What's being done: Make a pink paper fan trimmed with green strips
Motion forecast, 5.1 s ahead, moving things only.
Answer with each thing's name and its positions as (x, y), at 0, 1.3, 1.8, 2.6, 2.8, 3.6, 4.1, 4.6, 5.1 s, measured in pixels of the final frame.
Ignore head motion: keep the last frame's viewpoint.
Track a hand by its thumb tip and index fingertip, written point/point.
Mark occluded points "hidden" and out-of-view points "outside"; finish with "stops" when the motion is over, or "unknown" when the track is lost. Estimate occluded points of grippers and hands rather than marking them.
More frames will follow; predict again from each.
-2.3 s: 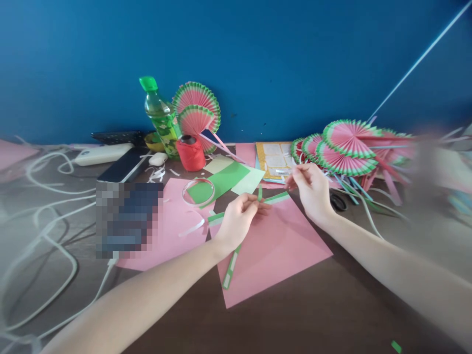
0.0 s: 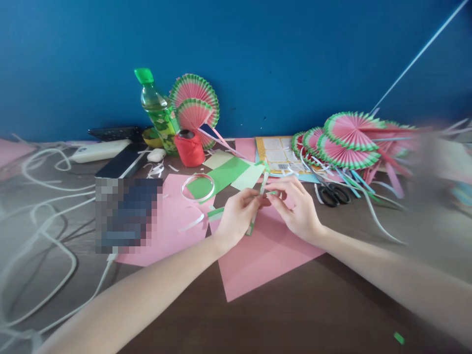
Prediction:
long green paper strip: (259, 200) (260, 196) (260, 196) (266, 192) (263, 186) (255, 190) stops
white tape backing piece: (264, 182) hidden hidden (273, 177) (292, 163) hidden hidden hidden hidden
left hand: (263, 197)/(266, 198) (259, 207)/(272, 202) (259, 206)/(271, 202) (259, 203)/(270, 201) (258, 200)/(266, 200) (255, 190)/(251, 196) (260, 192)/(257, 196) (261, 195)/(259, 188) (262, 202)/(258, 184)
right hand: (272, 194)/(266, 191) (268, 200)/(265, 205) (268, 200)/(264, 204) (289, 174)/(286, 177) (300, 164)/(298, 166) (273, 193)/(270, 197) (261, 208)/(265, 203) (264, 205)/(263, 206) (268, 205)/(263, 209)

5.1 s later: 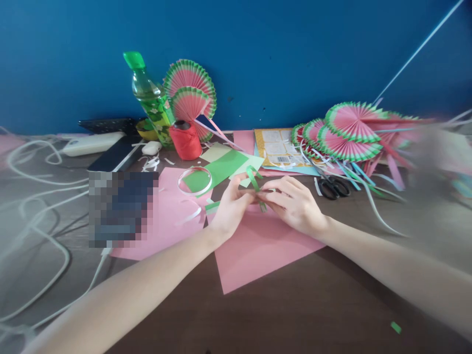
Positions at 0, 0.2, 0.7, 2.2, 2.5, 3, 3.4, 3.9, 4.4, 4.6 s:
left hand: (260, 194)/(256, 176) (260, 189)/(258, 178) (261, 190)/(265, 179) (263, 198)/(268, 181) (262, 198)/(267, 182) (261, 190)/(266, 186) stops
right hand: (266, 198)/(261, 202) (264, 199)/(262, 204) (264, 198)/(261, 200) (264, 198)/(266, 192) (265, 199)/(270, 193) (265, 199)/(264, 199) stops

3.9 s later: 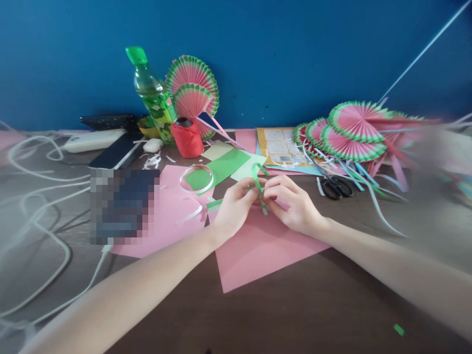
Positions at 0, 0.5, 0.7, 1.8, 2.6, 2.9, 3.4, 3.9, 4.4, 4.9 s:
white tape backing piece: hidden hidden hidden hidden hidden hidden (264, 199) (289, 158) hidden hidden
left hand: (261, 190)/(270, 185) (261, 190)/(270, 186) (260, 190)/(270, 186) (262, 191)/(272, 186) (261, 190)/(269, 186) (259, 186)/(265, 183) (252, 181)/(255, 181) (249, 179)/(254, 178) (252, 179)/(255, 180) (258, 183)/(259, 180)
right hand: (268, 198)/(265, 203) (267, 198)/(263, 200) (267, 198)/(264, 200) (266, 196)/(265, 200) (267, 197)/(264, 202) (267, 197)/(266, 203) (271, 203)/(272, 205) (295, 161)/(293, 158) (275, 185)/(275, 185) (264, 199)/(264, 196)

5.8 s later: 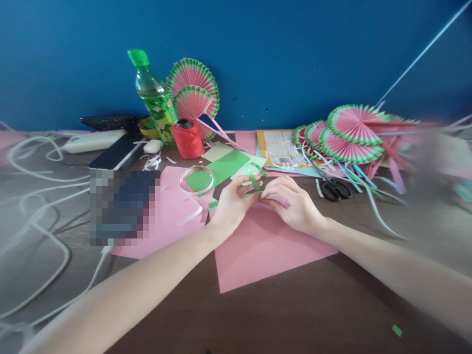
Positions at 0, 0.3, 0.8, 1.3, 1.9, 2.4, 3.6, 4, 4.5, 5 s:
long green paper strip: (254, 181) (254, 182) (253, 181) (254, 182) (254, 182) (272, 181) (312, 185) (334, 194) (334, 201) (328, 176)
left hand: (269, 194)/(262, 180) (267, 194)/(263, 186) (267, 194)/(263, 185) (267, 194)/(261, 184) (262, 197)/(260, 180) (262, 202)/(271, 189) (237, 175)/(246, 183) (282, 175)/(273, 169) (216, 162)/(217, 163) (235, 168)/(246, 160)
right hand: (265, 198)/(263, 201) (267, 197)/(264, 203) (269, 197)/(265, 206) (267, 198)/(265, 204) (304, 151)/(302, 148) (290, 151)/(286, 176) (304, 161)/(297, 149) (302, 181)/(289, 172) (299, 185)/(286, 177) (308, 153)/(303, 144)

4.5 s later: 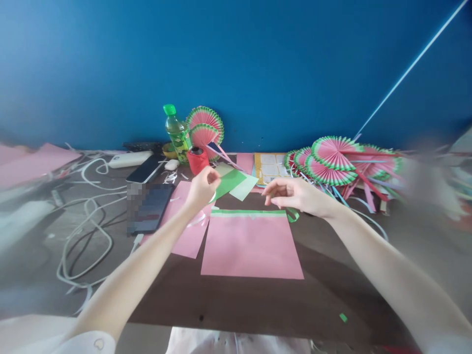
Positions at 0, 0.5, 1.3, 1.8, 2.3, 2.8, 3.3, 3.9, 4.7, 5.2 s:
long green paper strip: (295, 215) (283, 198) (299, 168) (261, 189) (252, 217) (258, 224) (261, 238) (264, 244) (265, 247) (266, 250)
pink paper sheet with green trim: (251, 243) (251, 243) (260, 223) stops
left hand: (219, 182)/(220, 182) (231, 187)/(240, 181) (252, 202)/(253, 198) (251, 214)/(245, 220) (232, 220)/(236, 223) (230, 228)/(229, 229) (229, 241)/(235, 239) (226, 247)/(233, 240) (228, 248)/(229, 246) (229, 251)/(224, 254)
right hand: (273, 202)/(265, 196) (271, 184)/(269, 178) (303, 153)/(307, 150) (275, 169)/(279, 168) (281, 208)/(281, 205) (281, 223)/(281, 218) (293, 239)/(298, 242) (297, 245)/(306, 248) (299, 247)/(304, 250) (302, 246)/(308, 249)

